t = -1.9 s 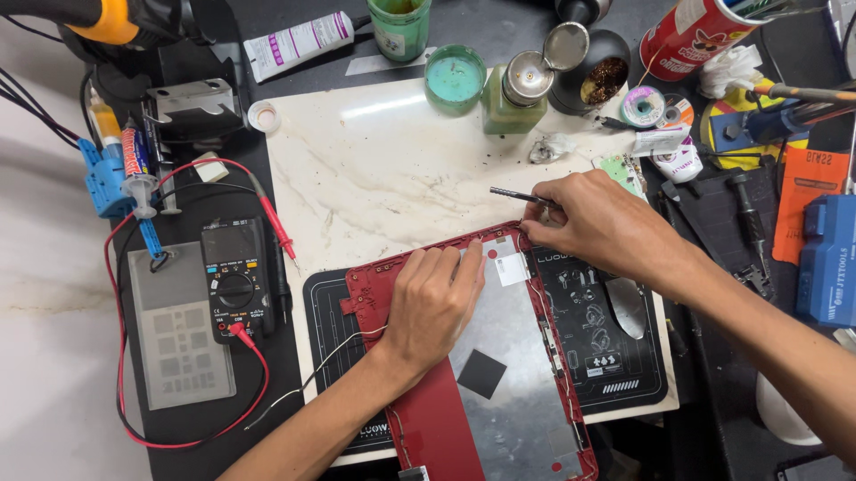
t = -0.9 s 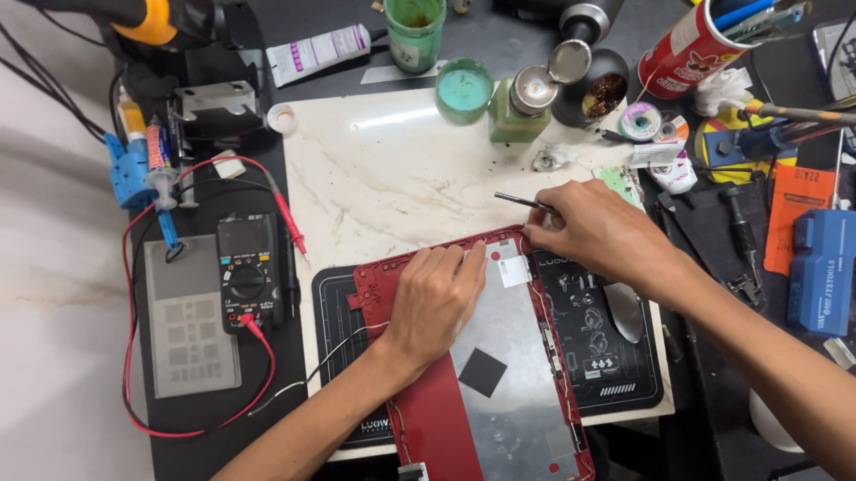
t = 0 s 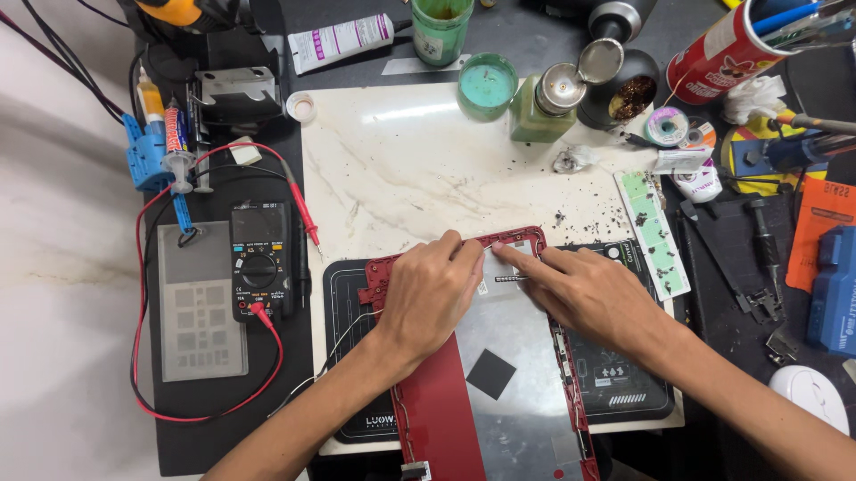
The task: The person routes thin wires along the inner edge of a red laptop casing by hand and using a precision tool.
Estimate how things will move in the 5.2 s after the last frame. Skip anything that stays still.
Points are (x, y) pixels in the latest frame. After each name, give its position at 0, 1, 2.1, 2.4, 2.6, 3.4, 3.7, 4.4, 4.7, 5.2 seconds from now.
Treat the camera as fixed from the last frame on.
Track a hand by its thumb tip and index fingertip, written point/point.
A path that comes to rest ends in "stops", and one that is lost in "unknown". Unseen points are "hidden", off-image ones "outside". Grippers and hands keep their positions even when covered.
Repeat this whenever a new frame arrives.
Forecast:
thin white wire: (484, 247) (480, 244) (473, 242) (464, 243) (452, 234) (464, 242) (465, 240) (477, 244) stops
left hand: (480, 261)/(468, 261) (449, 265)/(463, 238) (466, 229)/(465, 222) (462, 253)/(465, 232) (407, 246)/(426, 221) (459, 228)/(464, 233) (452, 240)/(469, 226) (450, 277)/(466, 249) (439, 284)/(462, 251) (449, 285)/(465, 258)

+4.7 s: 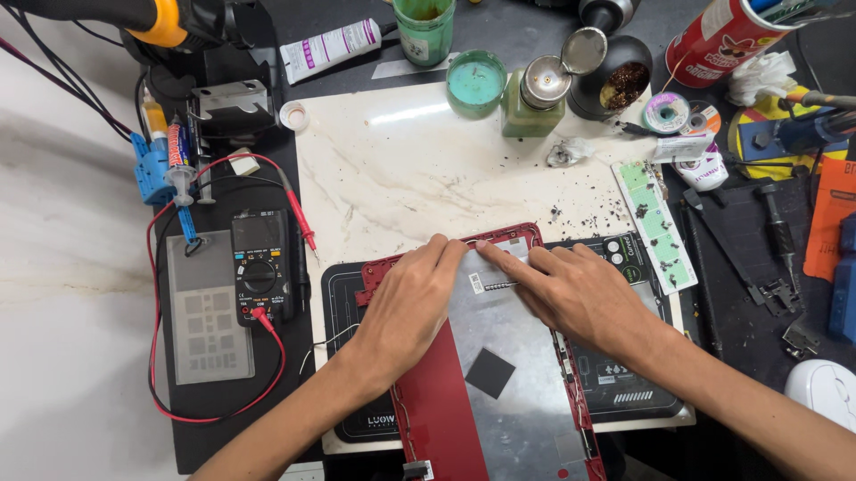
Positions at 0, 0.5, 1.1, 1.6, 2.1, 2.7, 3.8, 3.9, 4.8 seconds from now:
thin white wire: (471, 242) (470, 245) (467, 244) (465, 246) (462, 247) (452, 254) (452, 252) (448, 251) (444, 258)
left hand: (434, 286)/(454, 252) (445, 287)/(458, 259) (448, 292)/(459, 250) (451, 292)/(458, 250) (434, 275)/(444, 248) (425, 288)/(435, 255) (421, 285)/(433, 251) (412, 286)/(429, 250) (421, 324)/(431, 262)

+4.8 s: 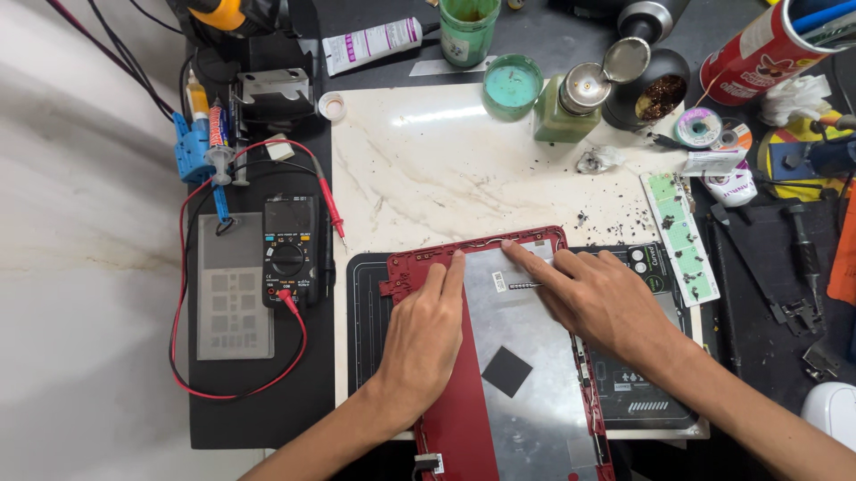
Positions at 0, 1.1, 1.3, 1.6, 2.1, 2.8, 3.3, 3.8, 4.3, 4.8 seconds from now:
slim precision screwdriver: (535, 285) (536, 286) (535, 286) (537, 286) (538, 286) (512, 291) (473, 291) stops
thin white wire: (465, 251) (441, 253) (440, 254) (439, 254) (438, 254) (437, 254) (425, 260) (427, 259) (427, 259) (419, 259)
left hand: (438, 315)/(452, 254) (409, 278)/(422, 253) (411, 291)/(423, 259) (411, 288)/(422, 256) (409, 288)/(420, 258) (407, 299)/(417, 256) (404, 277)/(410, 255) (404, 287)/(409, 264) (402, 294)/(410, 265) (400, 276)/(403, 261)
right hand: (545, 294)/(509, 238) (546, 294)/(507, 238) (545, 292)/(507, 238) (545, 293)/(509, 240) (542, 292)/(507, 239) (513, 302)/(476, 253) (479, 301)/(442, 250) stops

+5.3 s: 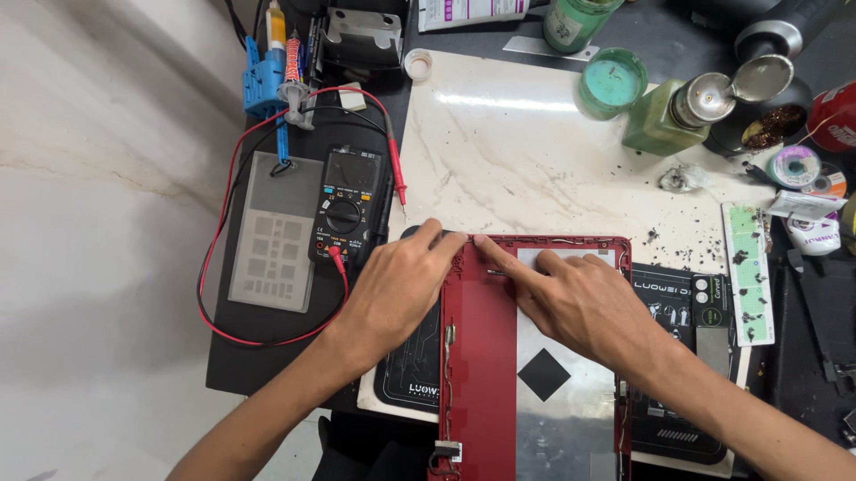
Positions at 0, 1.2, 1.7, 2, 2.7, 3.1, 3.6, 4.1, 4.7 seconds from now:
slim precision screwdriver: (506, 274) (501, 273) (498, 273) (495, 272) (494, 272) (503, 272) (514, 273) (525, 274) (620, 358)
thin white wire: (471, 239) (474, 239) (469, 240) (460, 239) (460, 240) (459, 243) (461, 250) (452, 252) (453, 252)
left hand: (435, 263)/(455, 233) (446, 252)/(452, 241) (437, 259)/(445, 241) (430, 267)/(442, 239) (448, 266)/(451, 250) (450, 267)/(447, 259) (466, 288)/(458, 276) (454, 293)/(420, 260) (458, 286)/(416, 259)
right hand: (515, 289)/(481, 229) (517, 292)/(482, 233) (514, 293)/(477, 233) (511, 291)/(472, 231) (513, 288)/(471, 229) (511, 286)/(469, 229) (511, 286)/(469, 229) (525, 288)/(491, 220) (601, 369)/(616, 352)

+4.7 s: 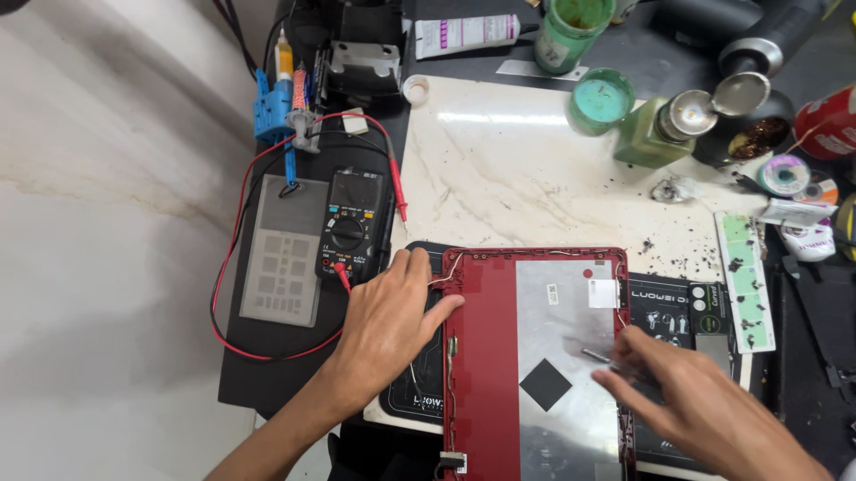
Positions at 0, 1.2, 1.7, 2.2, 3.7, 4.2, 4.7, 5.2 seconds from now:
red laptop casing: (538, 381) (539, 384) (507, 377) (534, 344) (518, 369) stops
slim precision screwdriver: (622, 367) (630, 471) outside outside (725, 352) (711, 347) (759, 369) (735, 382)
thin white wire: (453, 267) (457, 268) (542, 244) (661, 263) (665, 304) (684, 314) (686, 330) (692, 336)
left hand: (459, 300)/(418, 274) (470, 298)/(429, 270) (529, 267)/(525, 227) (643, 269)/(651, 242) (632, 281)/(642, 269) (661, 280)/(671, 278) (648, 322)/(702, 299) (683, 339)/(694, 330)
right hand: (604, 379)/(619, 362) (595, 470)/(609, 447) outside outside (684, 345)/(702, 337) (676, 344)/(693, 341) (729, 350)/(717, 351) (703, 374)/(702, 367)

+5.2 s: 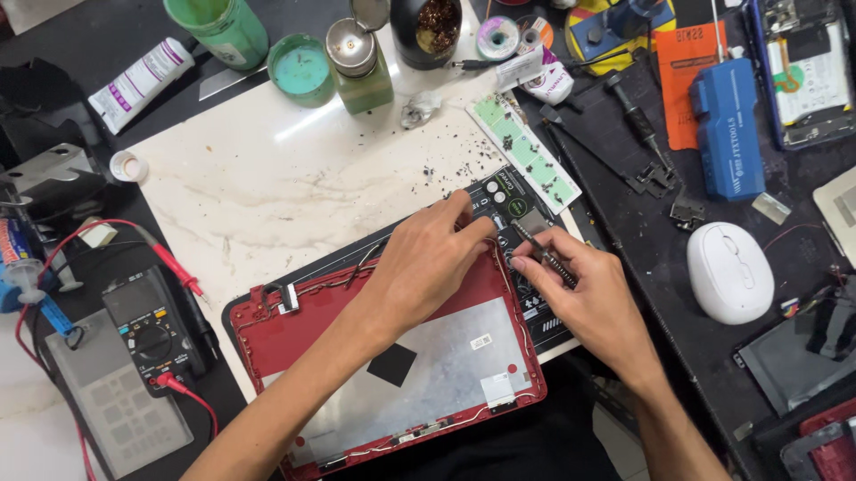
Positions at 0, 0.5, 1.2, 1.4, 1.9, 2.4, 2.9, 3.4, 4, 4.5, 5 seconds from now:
slim precision screwdriver: (547, 255) (538, 256) (546, 252) (542, 252) (538, 252) (535, 251) (534, 250) (558, 249) (525, 324) (535, 306) (557, 284)
thin white wire: (490, 240) (498, 241) (495, 227) (495, 226) (494, 222) (501, 247) (501, 243) (503, 246) (502, 249) (488, 239) (479, 242)
left hand: (483, 248)/(485, 235) (483, 242)/(481, 228) (477, 251)/(502, 239) (472, 251)/(502, 240) (471, 252)/(496, 240) (484, 251)/(488, 244) (488, 251)/(488, 245) (492, 252)/(490, 242) (492, 249)/(487, 239) (466, 287)/(479, 257) (465, 303)/(488, 268)
right hand: (520, 265)/(522, 257) (514, 268)/(516, 253) (521, 257)/(524, 249) (515, 267)/(522, 254) (510, 271)/(518, 252) (507, 272)/(518, 253) (504, 262)/(520, 248) (516, 252)/(517, 247) (512, 329)/(505, 278) (506, 312)/(507, 275) (518, 292)/(509, 271)

